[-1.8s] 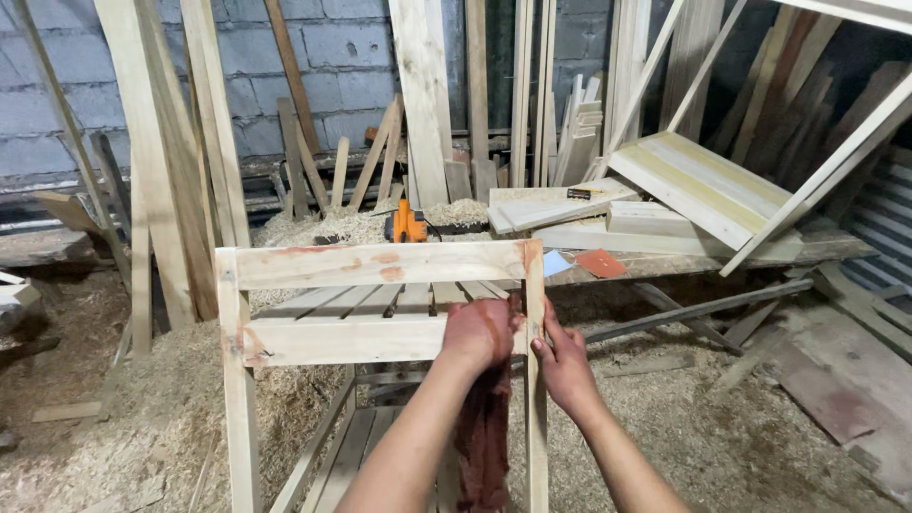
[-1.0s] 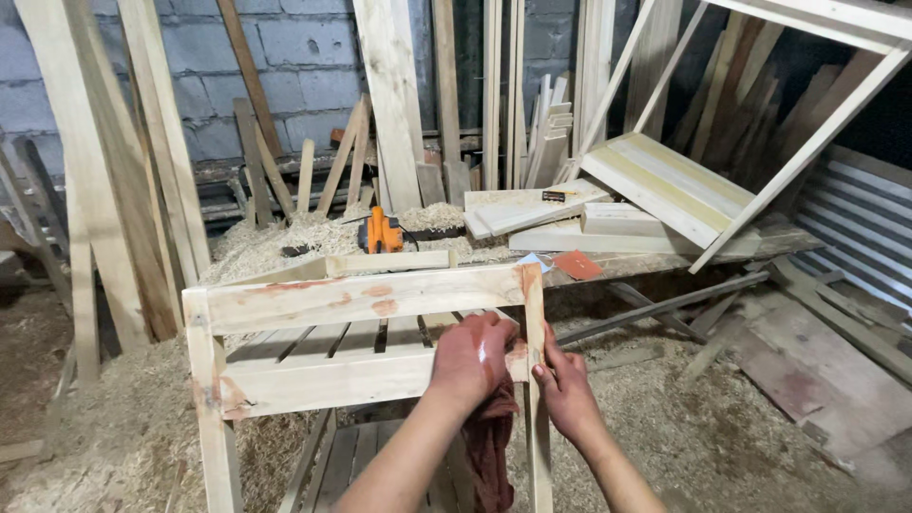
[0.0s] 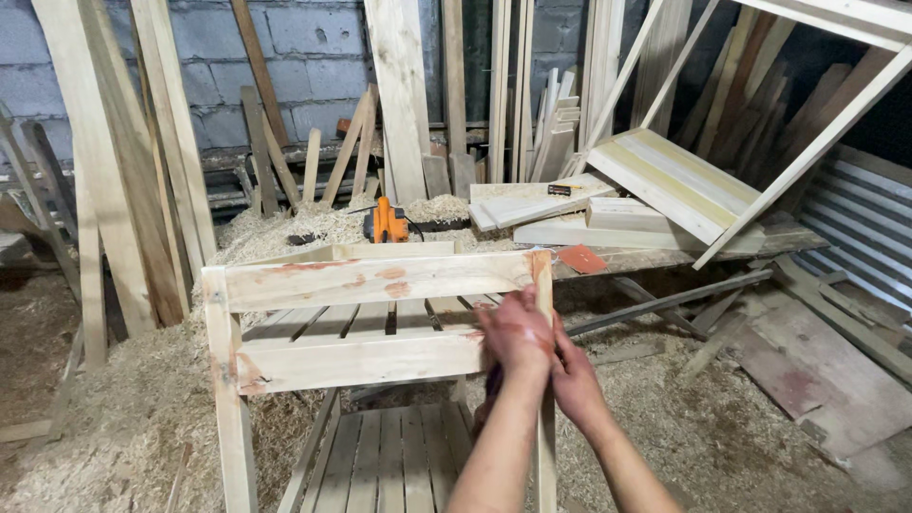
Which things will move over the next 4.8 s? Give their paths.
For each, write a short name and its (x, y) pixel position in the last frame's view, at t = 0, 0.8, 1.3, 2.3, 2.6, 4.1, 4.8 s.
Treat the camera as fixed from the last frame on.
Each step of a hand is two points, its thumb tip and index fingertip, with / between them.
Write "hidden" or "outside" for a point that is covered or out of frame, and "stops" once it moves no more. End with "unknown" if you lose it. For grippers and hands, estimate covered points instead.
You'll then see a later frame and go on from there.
reddish-brown stained rag: (489, 390) (472, 415) (505, 383) (459, 481) (432, 489) (533, 451) (540, 463)
left hand: (525, 290)/(531, 304) (522, 295)/(526, 299) (482, 339)/(490, 328) (440, 420)/(439, 414) (424, 426)/(428, 421) (541, 376)/(528, 361) (534, 375)/(523, 352)
right hand: (546, 354)/(554, 313) (538, 349)/(541, 317) (536, 344)/(542, 306) (509, 413)/(500, 423) (450, 482)/(443, 482) (544, 403)/(542, 383) (542, 405)/(538, 385)

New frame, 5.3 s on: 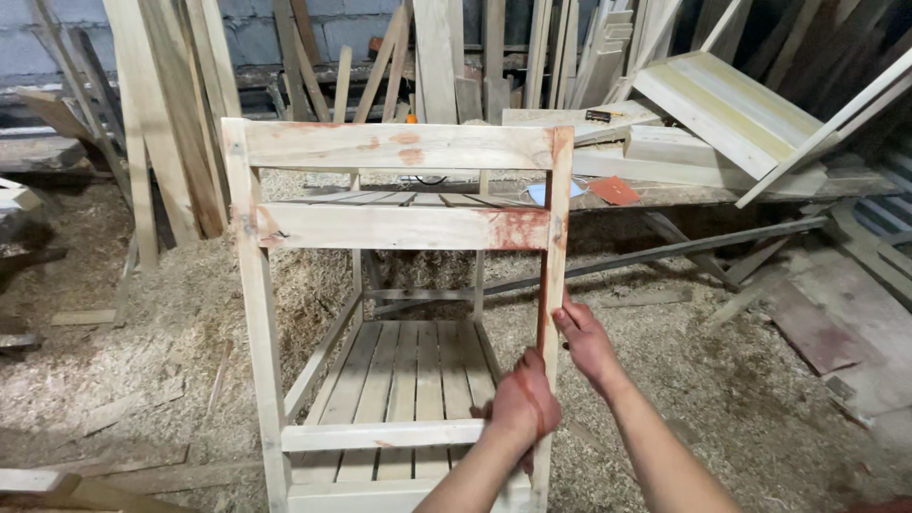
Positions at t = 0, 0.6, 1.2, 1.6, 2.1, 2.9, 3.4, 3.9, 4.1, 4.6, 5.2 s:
reddish-brown stained rag: (492, 416) (545, 418) (500, 403) (477, 410) (478, 408) (494, 430) (471, 407) (475, 411) (474, 411) (472, 413) (481, 421)
left hand: (545, 394)/(531, 360) (553, 362)/(527, 304) (508, 402)/(503, 403) (538, 410)/(525, 399) (537, 417)/(522, 412) (499, 421)/(521, 410) (523, 428)/(521, 412) (542, 421)/(532, 425) (540, 436)/(546, 431) (531, 446)/(548, 431) (562, 429)/(534, 389)
right hand: (555, 311)/(553, 292) (558, 312)/(552, 300) (551, 387)/(552, 358) (550, 410)/(546, 386) (550, 409)/(549, 385) (551, 407)/(552, 383) (551, 409)/(549, 390) (550, 414)/(544, 398) (553, 416)/(549, 402) (554, 420)/(548, 406) (564, 430)/(558, 426)

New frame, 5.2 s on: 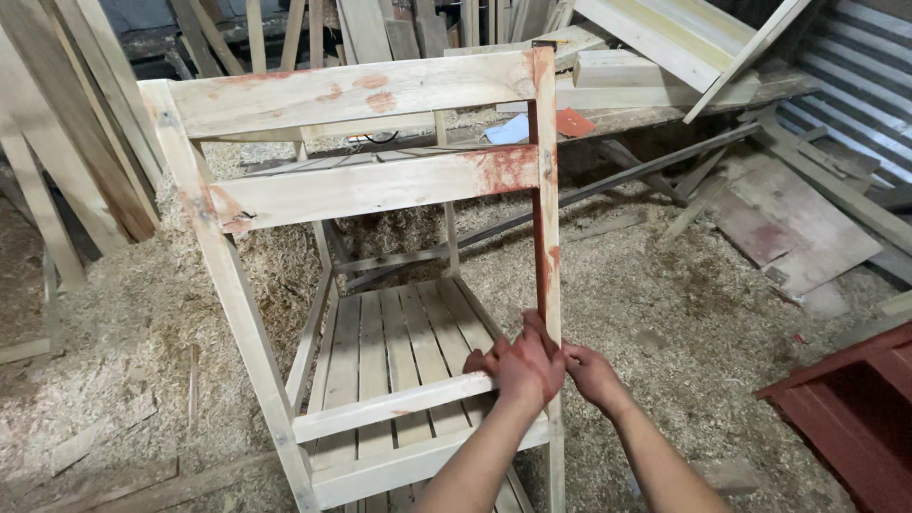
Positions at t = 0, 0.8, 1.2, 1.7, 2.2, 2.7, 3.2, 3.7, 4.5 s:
reddish-brown stained rag: (484, 362) (503, 291) (488, 362) (481, 379) (422, 354) (418, 375) (529, 417) (551, 439) (528, 431)
left hand: (562, 353)/(529, 322) (557, 222)/(529, 206) (531, 370)/(524, 354) (534, 387)/(527, 371) (429, 316)/(440, 291) (357, 320)/(373, 272) (509, 375)/(499, 373) (541, 392)/(523, 367) (527, 380)/(517, 368)
right hand: (558, 355)/(552, 353) (574, 335)/(560, 320) (558, 333)/(548, 321) (562, 329)/(542, 328) (563, 345)/(551, 340) (533, 353)/(530, 346) (534, 364)/(534, 346) (538, 369)/(537, 360) (531, 368)/(530, 363)

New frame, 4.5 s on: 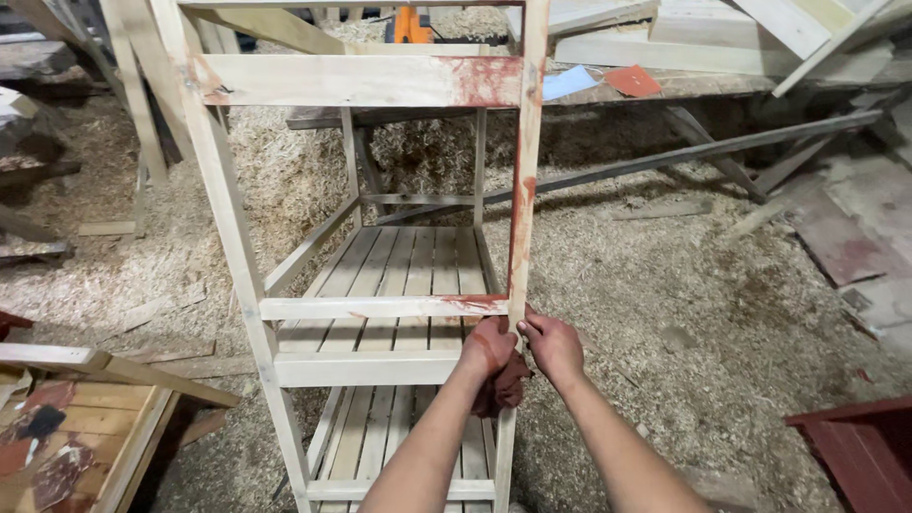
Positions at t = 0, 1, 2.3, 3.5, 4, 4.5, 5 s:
reddish-brown stained rag: (504, 383) (527, 432) (529, 393) (499, 375) (527, 427) (560, 379) (483, 444)
left hand: (514, 335)/(510, 323) (530, 389)/(518, 345) (514, 349)/(510, 350) (486, 340)/(499, 333) (524, 374)/(535, 360) (542, 339)/(521, 306) (481, 404)/(497, 398)
right hand: (520, 323)/(522, 319) (537, 347)/(542, 335) (537, 342)/(534, 333) (542, 347)/(541, 331) (545, 345)/(541, 331) (568, 366)/(555, 358) (546, 375)/(546, 364)

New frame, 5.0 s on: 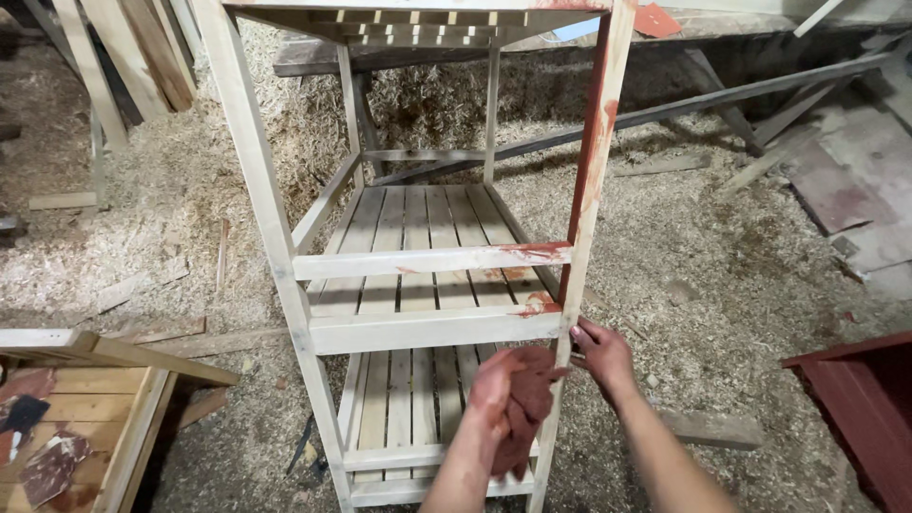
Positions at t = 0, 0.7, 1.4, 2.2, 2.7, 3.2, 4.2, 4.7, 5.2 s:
reddish-brown stained rag: (526, 402) (560, 376) (552, 369) (497, 434) (495, 427) (501, 426) (488, 436) stops
left hand: (520, 363)/(536, 356) (550, 355)/(551, 337) (552, 347)/(545, 336) (548, 437)/(518, 399) (546, 387)/(524, 337) (525, 448)/(516, 424) (529, 436)/(512, 417) (533, 446)/(516, 420) (534, 463)/(524, 423)
right hand: (576, 331)/(573, 320) (570, 366)/(560, 352) (554, 360)/(546, 358) (545, 357)/(543, 345) (545, 405)/(537, 397) (541, 402)/(538, 390) (547, 429)/(539, 431) (553, 425)/(549, 418) (552, 423)/(548, 420)

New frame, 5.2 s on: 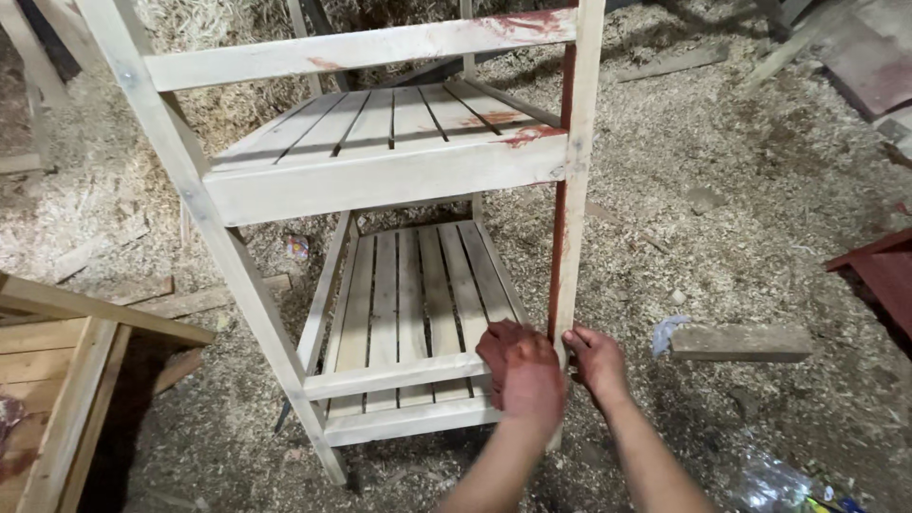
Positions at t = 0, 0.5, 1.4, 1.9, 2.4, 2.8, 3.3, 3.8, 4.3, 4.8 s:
reddish-brown stained rag: (499, 348) (487, 353) (494, 349) (489, 350) (489, 347) (493, 339) (493, 346) (454, 389) (411, 418) (480, 410)
left hand: (549, 369)/(534, 330) (551, 348)/(525, 342) (553, 368)/(541, 332) (547, 359)/(530, 342) (549, 360)/(526, 340) (540, 362)/(536, 359) (553, 362)/(550, 342) (434, 404)/(450, 372) (370, 461)/(404, 412) (460, 411)/(482, 367)
right hand: (566, 332)/(561, 331) (567, 334)/(560, 333) (565, 334)/(562, 325) (566, 334)/(565, 327) (570, 336)/(567, 328) (572, 328)/(566, 324) (572, 328)/(567, 322) (575, 328)/(571, 324) (574, 350)/(572, 346) (573, 372)/(570, 362)

